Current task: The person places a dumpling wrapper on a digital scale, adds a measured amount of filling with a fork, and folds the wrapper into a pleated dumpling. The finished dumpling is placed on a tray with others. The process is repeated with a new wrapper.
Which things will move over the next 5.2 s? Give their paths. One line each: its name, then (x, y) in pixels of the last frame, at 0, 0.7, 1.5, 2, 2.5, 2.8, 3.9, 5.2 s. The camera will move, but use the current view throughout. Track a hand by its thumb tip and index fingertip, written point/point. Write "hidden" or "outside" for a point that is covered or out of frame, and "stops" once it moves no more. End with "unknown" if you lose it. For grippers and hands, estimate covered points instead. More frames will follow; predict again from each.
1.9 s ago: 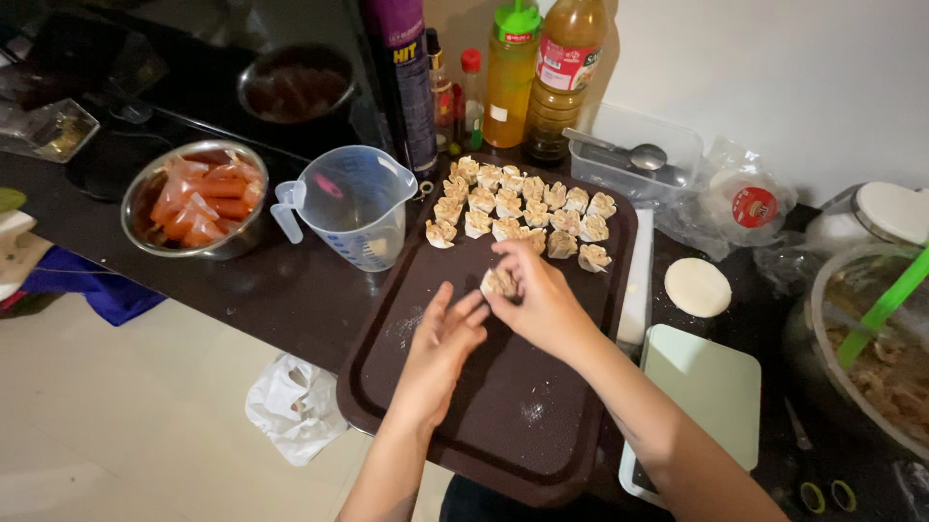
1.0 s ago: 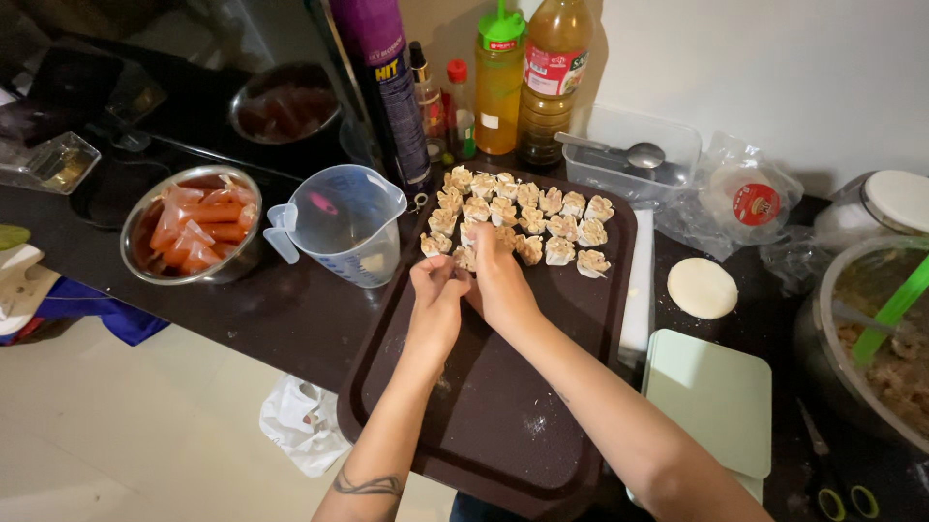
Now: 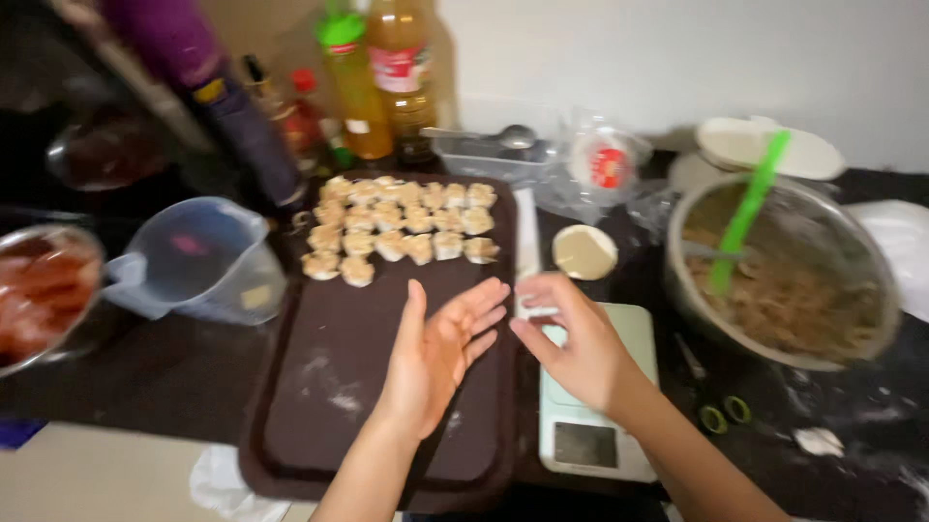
round white dumpling wrapper: (584, 251) (584, 251) (602, 244) (602, 248) (592, 246) (598, 247) (601, 256) (594, 281)
left hand: (414, 286)/(501, 281) (663, 332)/(667, 320) (607, 276)/(604, 270) (595, 253)/(590, 250) (590, 250)/(576, 226) (593, 248)/(582, 227) (589, 271)/(577, 255) (576, 277)/(553, 257)
right hand: (518, 324)/(520, 295) (819, 344)/(873, 309) (698, 356)/(678, 346) (625, 266)/(620, 239) (604, 252)/(613, 223) (606, 254)/(613, 224) (639, 242)/(630, 227) (621, 282)/(653, 251)

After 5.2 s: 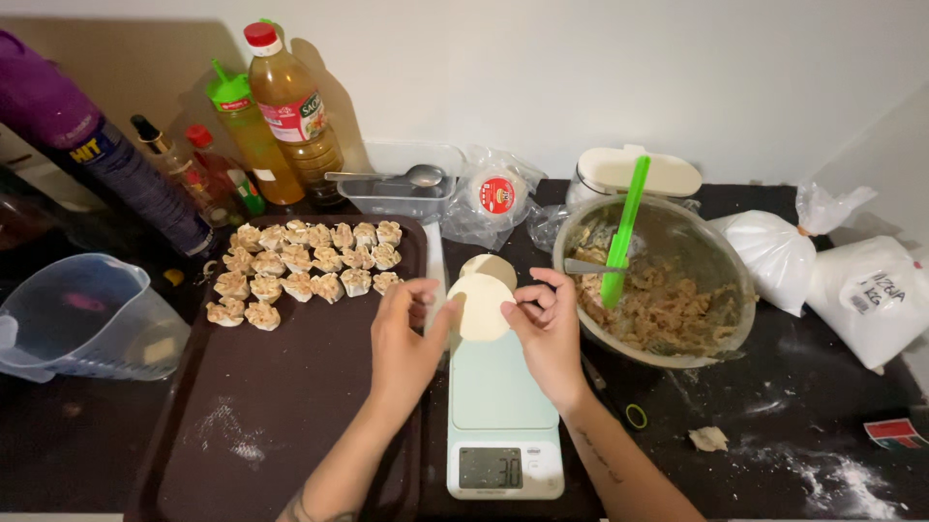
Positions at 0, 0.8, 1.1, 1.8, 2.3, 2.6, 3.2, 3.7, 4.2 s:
round white dumpling wrapper: (480, 307) (472, 313) (469, 313) (468, 315) (466, 316) (467, 316) stops
left hand: (455, 305)/(434, 288) (478, 321)/(471, 311) (470, 323)/(472, 315) (467, 326)/(473, 315) stops
right hand: (507, 306)/(534, 275) (482, 326)/(509, 288) (480, 327)/(505, 291) (477, 329)/(504, 292) stops

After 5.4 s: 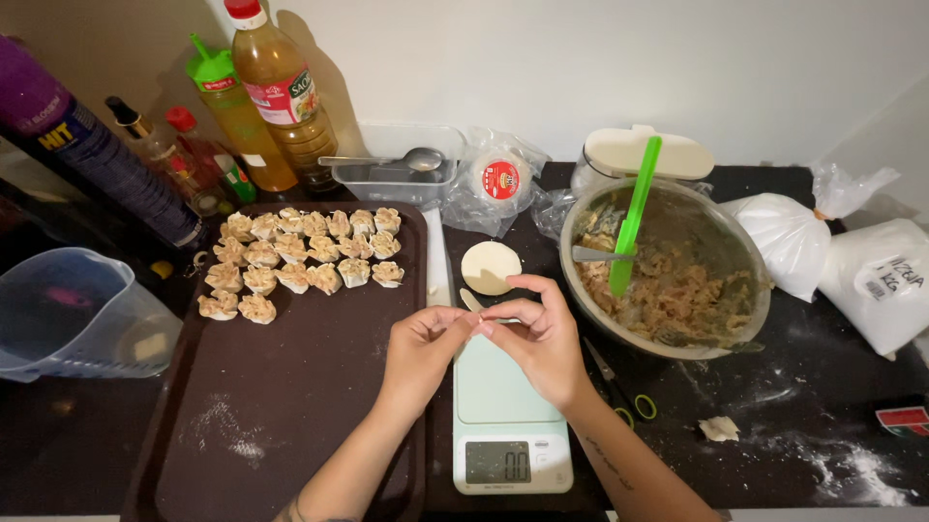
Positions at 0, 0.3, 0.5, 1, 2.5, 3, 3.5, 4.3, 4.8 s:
left hand: (470, 321)/(476, 319) (474, 320)/(478, 320) (475, 328)/(477, 329) (484, 332)/(482, 342) (459, 325)/(469, 317) (471, 327)/(471, 319) (466, 321)/(461, 311) stops
right hand: (479, 329)/(507, 281) (480, 329)/(506, 282) (482, 332)/(505, 283) (494, 330)/(509, 289) (486, 332)/(476, 315) (480, 330)/(485, 308) (487, 326)/(478, 312) (483, 327)/(482, 309) (489, 323)/(487, 309)

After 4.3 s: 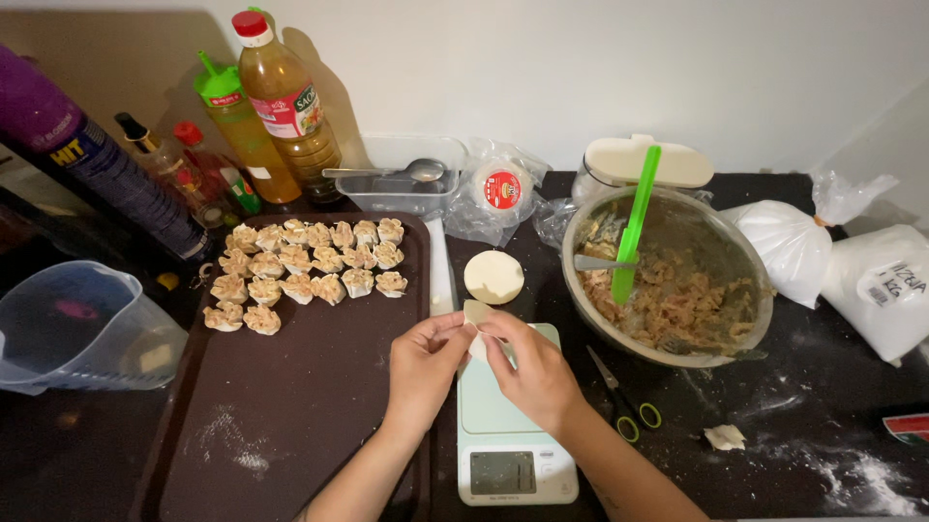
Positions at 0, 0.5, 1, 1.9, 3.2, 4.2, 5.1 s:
round white dumpling wrapper: (478, 325) (480, 333) (487, 324) (488, 328) (480, 341) (487, 360) (489, 357)
left hand: (471, 329)/(465, 319) (474, 331)/(470, 321) (478, 342)/(495, 332) (483, 341)/(492, 328) (477, 351)/(488, 344) (475, 342)/(486, 335) (478, 347)/(491, 336)

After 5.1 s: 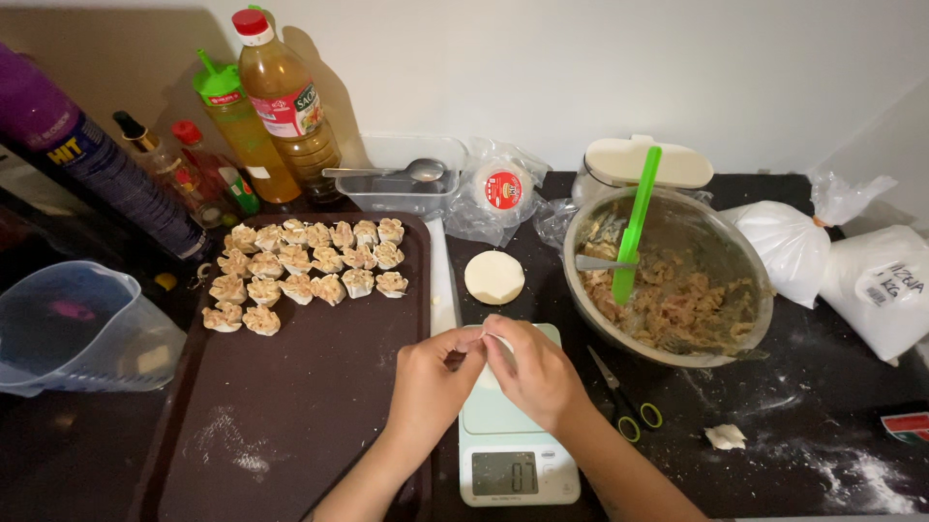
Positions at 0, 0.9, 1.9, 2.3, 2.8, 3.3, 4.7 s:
round white dumpling wrapper: (489, 357) (490, 357) (492, 348) (492, 345) (493, 344) (489, 337) (484, 340)
left hand: (479, 347)/(492, 335) (480, 346)/(490, 339) (482, 347)/(496, 332) (485, 344)/(494, 336) (483, 348)/(493, 336) (483, 340)/(489, 335) (460, 325)/(464, 316)
right hand: (489, 343)/(492, 324) (491, 342)/(507, 310) (493, 342)/(509, 314) (492, 340)/(512, 304) (495, 337)/(505, 319) (493, 344)/(511, 307) (479, 355)/(509, 290)

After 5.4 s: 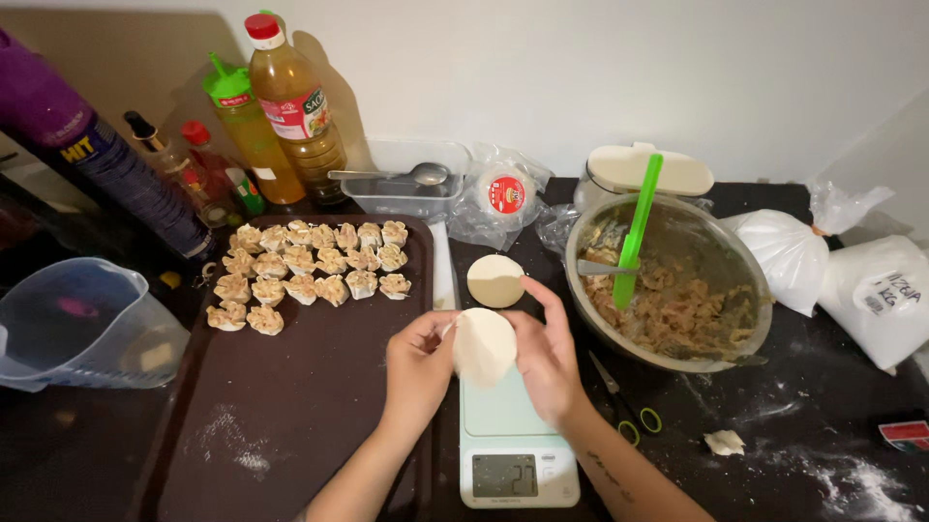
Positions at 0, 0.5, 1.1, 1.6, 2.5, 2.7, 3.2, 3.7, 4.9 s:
left hand: (461, 323)/(470, 321) (461, 324)/(473, 323) (464, 324)/(472, 311) (461, 320)/(470, 313) (468, 339)/(482, 322) (471, 341)/(481, 326) (465, 331)/(477, 320) (471, 339)/(484, 322) (457, 335)/(475, 314)
right hand: (519, 323)/(523, 283) (492, 334)/(518, 289) (492, 337)/(520, 289) (495, 337)/(523, 288) (494, 348)/(518, 285) (496, 347)/(520, 281) stops

